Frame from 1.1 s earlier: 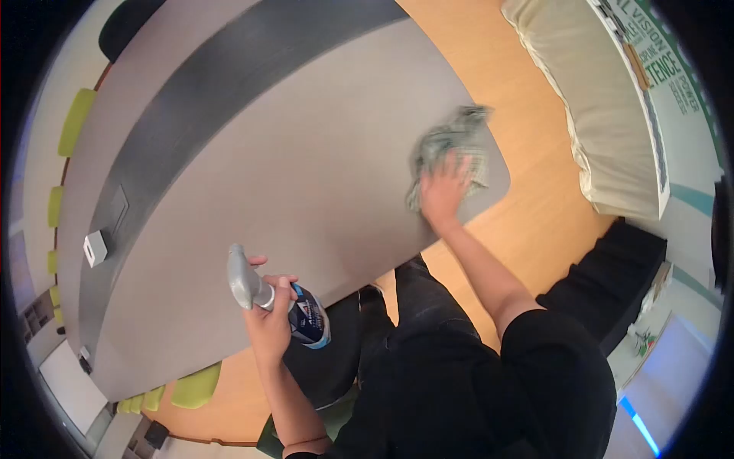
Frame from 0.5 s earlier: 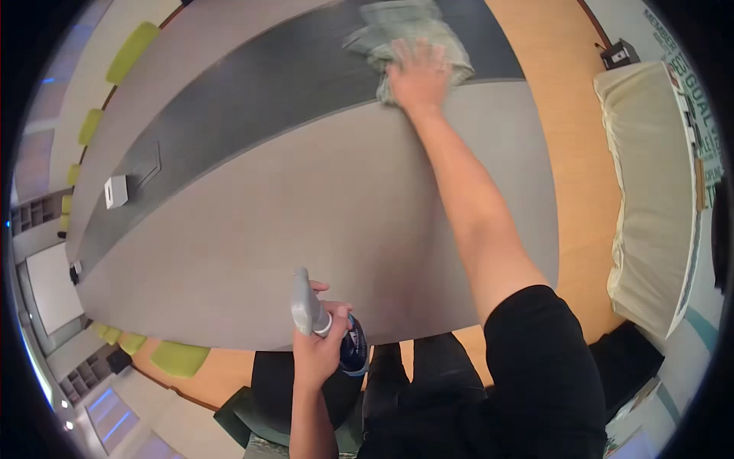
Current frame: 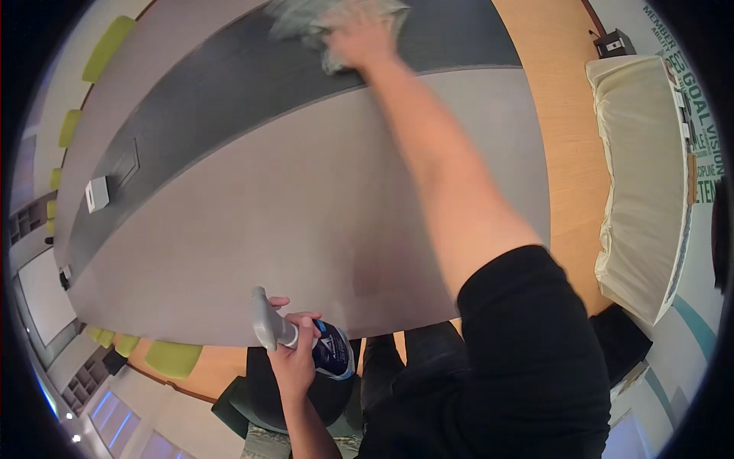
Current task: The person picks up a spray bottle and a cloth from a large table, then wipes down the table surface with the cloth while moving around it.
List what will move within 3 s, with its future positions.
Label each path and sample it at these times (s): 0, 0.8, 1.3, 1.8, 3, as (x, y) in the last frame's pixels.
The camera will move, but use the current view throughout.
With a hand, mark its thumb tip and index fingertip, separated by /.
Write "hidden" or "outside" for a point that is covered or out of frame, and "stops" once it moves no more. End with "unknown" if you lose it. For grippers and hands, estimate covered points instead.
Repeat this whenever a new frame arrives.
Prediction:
dark blue spray bottle with gray trigger: (310, 341) (334, 391) (323, 406) (483, 401) (668, 125)
gray-green cloth: (338, 23) (506, 247) (475, 369) (506, 386) (673, 207)
left hand: (306, 318)/(285, 301) (330, 373)/(306, 350) (338, 398)/(326, 382) (508, 393)/(514, 377) (676, 111)/(670, 103)
right hand: (328, 32)/(336, 13) (494, 278)/(505, 260) (488, 360)/(480, 357) (522, 384)/(523, 379) (685, 213)/(677, 192)

